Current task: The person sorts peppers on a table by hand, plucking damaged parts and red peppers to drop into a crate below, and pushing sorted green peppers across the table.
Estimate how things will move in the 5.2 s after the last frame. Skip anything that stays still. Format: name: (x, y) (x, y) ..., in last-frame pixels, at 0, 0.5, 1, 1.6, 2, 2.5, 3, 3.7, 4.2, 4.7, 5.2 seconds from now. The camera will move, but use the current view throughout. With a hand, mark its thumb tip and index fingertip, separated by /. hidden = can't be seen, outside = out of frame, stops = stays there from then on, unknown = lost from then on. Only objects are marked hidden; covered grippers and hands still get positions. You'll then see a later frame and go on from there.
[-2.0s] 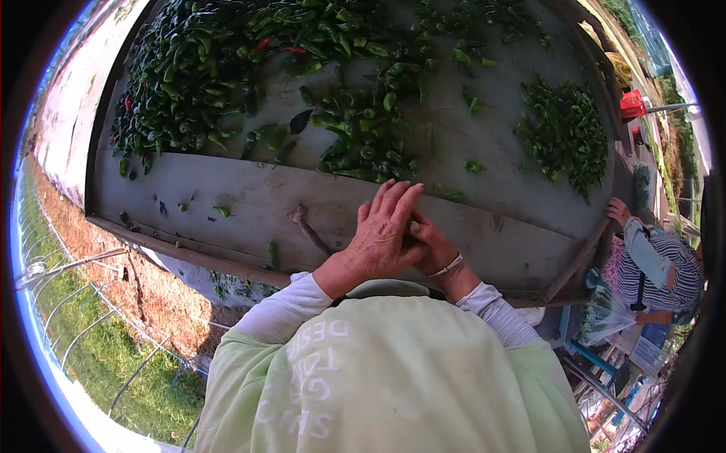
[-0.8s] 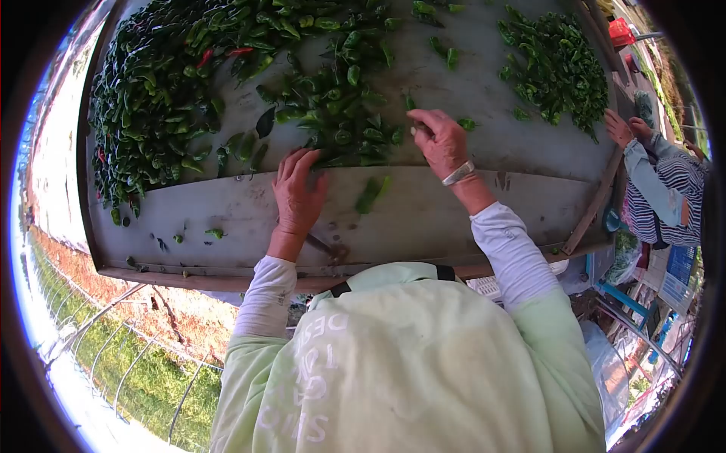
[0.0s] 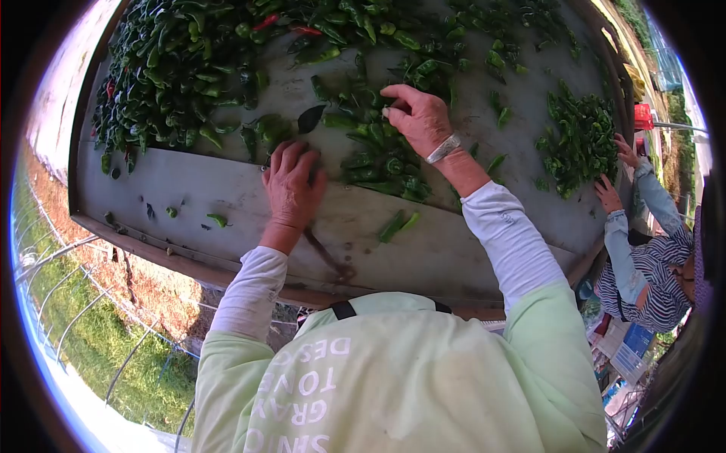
handful of green peppers and stems: (389, 111) (425, 127) (468, 126) (492, 123) (526, 159) (512, 149) (509, 157) (477, 69) (444, 66) (409, 64) hidden
right hand: (387, 112)/(385, 96) (420, 132)/(425, 121) (471, 111)/(470, 115) (486, 125)/(490, 117) (527, 155)/(524, 157) (510, 150)/(512, 144) (508, 150)/(507, 146) (469, 66)/(469, 65) (435, 68)/(439, 58) (391, 64)/(398, 66) (310, 118)/(307, 113)

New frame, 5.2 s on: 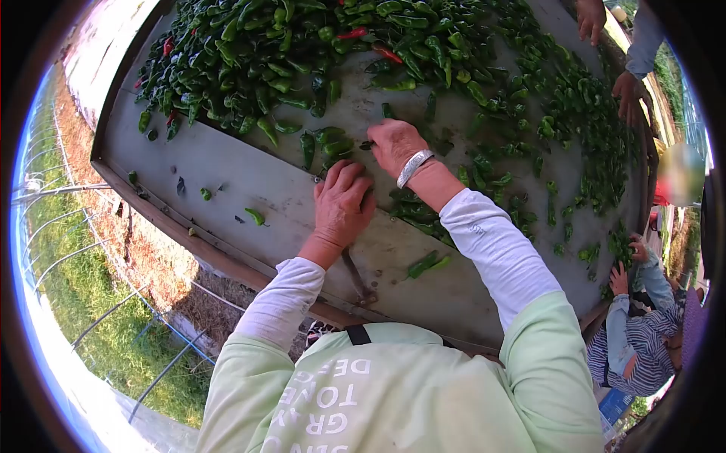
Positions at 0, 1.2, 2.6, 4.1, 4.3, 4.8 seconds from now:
handful of green peppers and stems: hidden (425, 210) (452, 251) (536, 243) (519, 217) (512, 220)
right hand: (375, 144)/(373, 137) (426, 205)/(421, 196) (464, 240)/(444, 213) (544, 236)/(538, 224) (525, 208)/(520, 195) (456, 153)/(458, 145)

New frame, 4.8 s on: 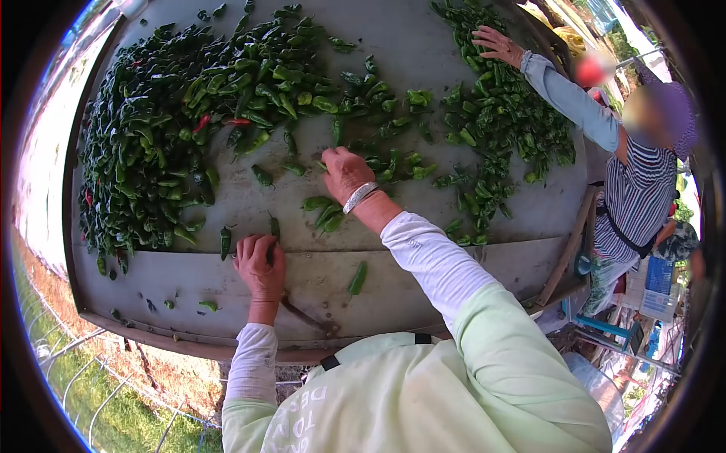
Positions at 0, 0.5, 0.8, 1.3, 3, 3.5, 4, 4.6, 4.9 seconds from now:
handful of green peppers and stems: (403, 201) (393, 211) (385, 259) (466, 301) hidden hidden hidden hidden hidden
left hand: (274, 248)/(273, 239) (277, 249)/(275, 241) (372, 275)/(372, 255) (439, 308)/(447, 302) unknown
right hand: (330, 170)/(328, 162) (390, 200)/(389, 190) (386, 264)/(387, 250) (463, 308)/(459, 299) unknown

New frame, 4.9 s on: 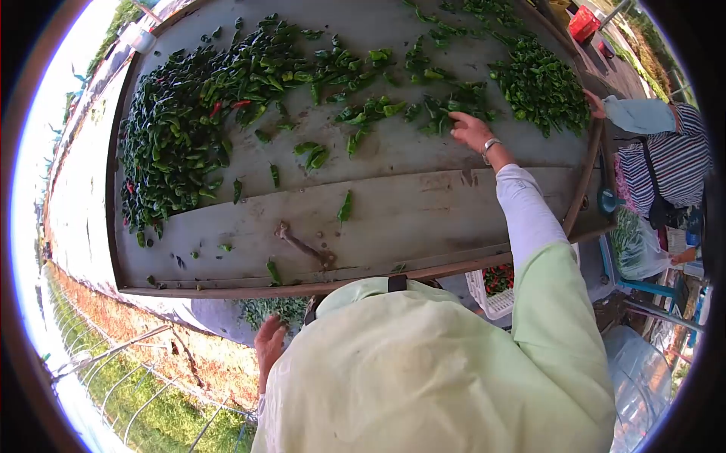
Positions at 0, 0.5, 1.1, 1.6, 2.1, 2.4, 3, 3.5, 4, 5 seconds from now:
small heap of green peppers: (340, 70) (340, 70) (340, 70) (340, 70) (359, 38) (364, 32) (406, 50) (415, 83) stops
left hand: (281, 329)/(277, 318) (261, 296)/(256, 283) (293, 193)/(274, 150) (368, 145)/(359, 94) (369, 55)/(358, 31) (371, 38)/(361, 23) (406, 52)/(409, 40) (393, 57)/(396, 51) (258, 67)/(255, 71) (271, 149)/(287, 130)
right hand: (452, 131)/(449, 117) (346, 247)/(328, 233) (405, 150)/(418, 132) stops

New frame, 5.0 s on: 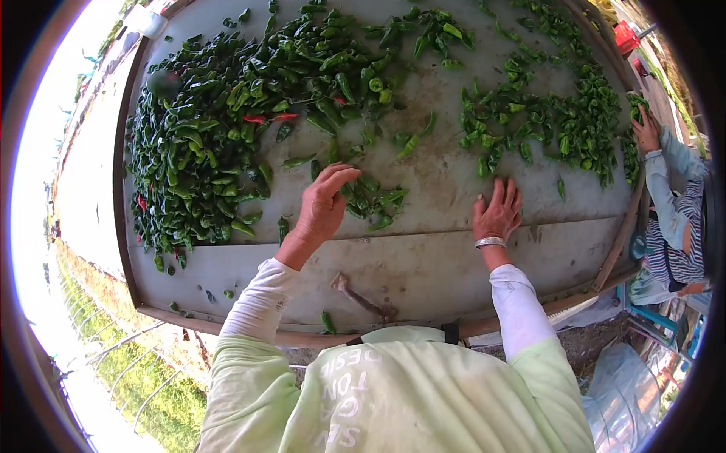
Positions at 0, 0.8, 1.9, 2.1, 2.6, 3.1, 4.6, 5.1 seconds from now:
red pepper: (254, 119) hidden (268, 146) (264, 119) (288, 116) (347, 92) (392, 267) (476, 281)
slender red pepper: (285, 117) (285, 117) (285, 117) hidden hidden hidden (396, 260) (483, 275)
left hand: (335, 196)/(358, 174) (309, 141)/(294, 133) (266, 145)/(275, 140) (277, 120)/(276, 126) (306, 126)/(306, 120) (345, 100)/(344, 89) (368, 253)/(394, 238) (443, 292)/(450, 267)

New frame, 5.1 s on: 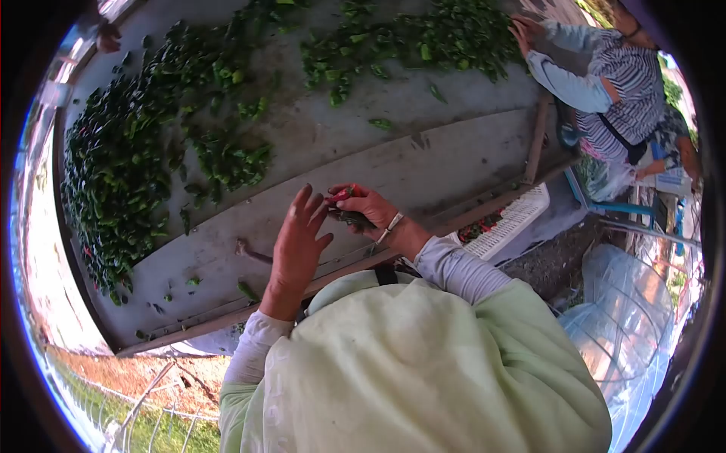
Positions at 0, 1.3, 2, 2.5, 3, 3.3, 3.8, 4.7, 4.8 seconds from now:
green pepper with leafy stem: hidden hidden (275, 215) (266, 226) (268, 235) (291, 246) (281, 236) (290, 121) (291, 117)
left hand: (292, 208)/(309, 190) (202, 152)/(204, 136) (267, 229)/(281, 232) (256, 234)/(263, 242) (237, 222)/(248, 234) (238, 219)/(251, 219) (259, 222)/(265, 219) (194, 213)/(191, 208) (190, 208)/(187, 204)
right hand: (341, 203)/(333, 189) (486, 216)/(487, 208) (267, 231)/(269, 211) (270, 227)/(267, 224) (279, 234)/(267, 225) (288, 235)/(284, 237) (274, 224)/(271, 222) (285, 109)/(283, 101) (286, 105)/(283, 97)

